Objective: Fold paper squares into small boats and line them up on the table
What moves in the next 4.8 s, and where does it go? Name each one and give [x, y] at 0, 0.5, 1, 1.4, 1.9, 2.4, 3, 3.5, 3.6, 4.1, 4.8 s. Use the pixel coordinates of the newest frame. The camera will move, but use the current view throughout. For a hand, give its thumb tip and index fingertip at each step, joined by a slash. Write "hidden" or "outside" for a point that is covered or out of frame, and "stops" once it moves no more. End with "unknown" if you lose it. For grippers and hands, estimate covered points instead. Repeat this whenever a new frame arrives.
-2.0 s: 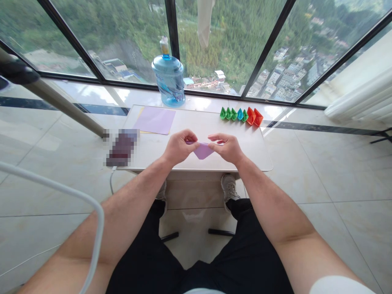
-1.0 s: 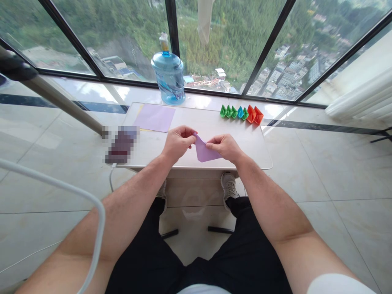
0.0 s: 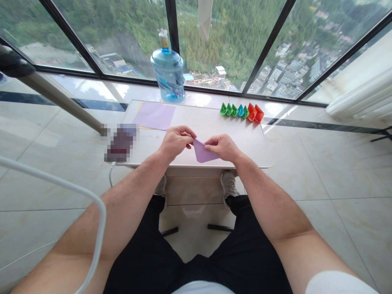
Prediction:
folded purple paper: [203, 152] [203, 153] [203, 151] [202, 152] [203, 155] [200, 144] [199, 151] [198, 153] [198, 154] [196, 157] [193, 159]
left hand: [194, 140]/[196, 138] [198, 139]/[195, 138] [201, 138]/[196, 135] [199, 139]/[196, 137] [201, 144]/[199, 142] [197, 138]/[194, 137] [204, 142]/[201, 144] [203, 144]/[199, 146] [203, 144]/[198, 147] [204, 146]/[200, 148] [208, 144]/[201, 148]

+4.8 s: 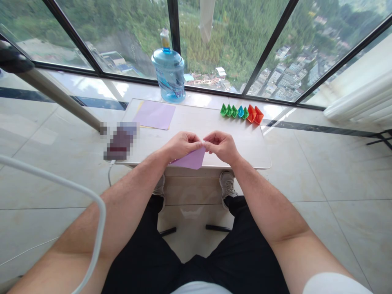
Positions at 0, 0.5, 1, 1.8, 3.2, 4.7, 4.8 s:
folded purple paper: [192, 159] [196, 154] [198, 151] [204, 146] [209, 143] [209, 144] [204, 146]
left hand: [208, 145]/[201, 148] [205, 147]/[199, 148] [203, 146]/[198, 147] [202, 143]/[197, 145] [205, 143]/[199, 147] [199, 131]/[204, 140] [205, 140]/[211, 141]
right hand: [203, 144]/[204, 142] [204, 143]/[203, 141] [206, 136]/[209, 143] [203, 138]/[205, 140] [210, 131]/[214, 138] [223, 123]/[219, 131] [218, 126]/[215, 133]

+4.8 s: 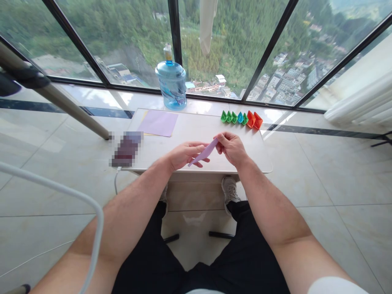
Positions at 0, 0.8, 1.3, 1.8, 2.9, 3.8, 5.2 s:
folded purple paper: [206, 152] [204, 146] [204, 146] [203, 146] [204, 151] [206, 146] [198, 136]
left hand: [206, 146]/[212, 147] [211, 150]/[204, 139] [211, 150]/[202, 139] [209, 149]/[202, 139] [203, 151]/[205, 141] [200, 137]/[203, 137] [190, 130]/[185, 131]
right hand: [218, 133]/[215, 139] [202, 144]/[207, 145] [202, 144]/[206, 145] [202, 144]/[206, 146] [205, 147]/[202, 147] [209, 144]/[202, 137] [208, 135]/[209, 138]

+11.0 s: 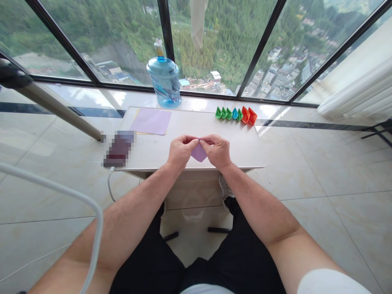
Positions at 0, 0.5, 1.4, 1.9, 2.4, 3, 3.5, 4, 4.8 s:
folded purple paper: [199, 152] [198, 153] [203, 152] [203, 143] [195, 129] [197, 130] [196, 130] [188, 126] [201, 137]
left hand: [201, 140]/[198, 141] [200, 140]/[196, 142] [196, 148]/[194, 149] [195, 144]/[192, 146] [188, 137]/[187, 139] [191, 137]/[189, 140] [193, 136]/[190, 140] [188, 134]/[183, 139] [203, 143]/[200, 140]
right hand: [201, 141]/[198, 141] [199, 142]/[197, 142] [199, 147]/[200, 144] [206, 134]/[206, 139] [197, 141]/[203, 133] [202, 139]/[204, 126] [190, 142]/[198, 138] [206, 131]/[205, 134] [203, 136]/[206, 142]

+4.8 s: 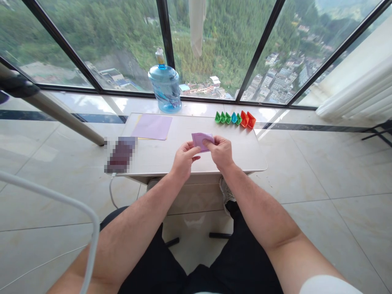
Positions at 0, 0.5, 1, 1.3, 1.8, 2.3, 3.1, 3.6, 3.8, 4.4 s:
folded purple paper: [202, 141] [196, 152] [197, 152] [197, 153] [197, 154] [197, 155] [198, 155] [199, 156] [199, 155] [195, 152]
left hand: [203, 147]/[200, 144] [200, 145]/[194, 145] [202, 146]/[196, 146] [202, 147]/[196, 148] [205, 148]/[201, 147] [206, 150]/[202, 149] [208, 149]/[199, 148] [210, 152]/[200, 150] [207, 149]/[198, 148] [200, 147]/[192, 145]
right hand: [203, 140]/[206, 146] [194, 149]/[198, 152] [198, 144]/[200, 149] [199, 143]/[201, 146] [201, 147]/[202, 146] [203, 148]/[201, 148] [200, 144]/[201, 146] [201, 142]/[201, 146] [199, 143]/[201, 147] [201, 144]/[202, 149]

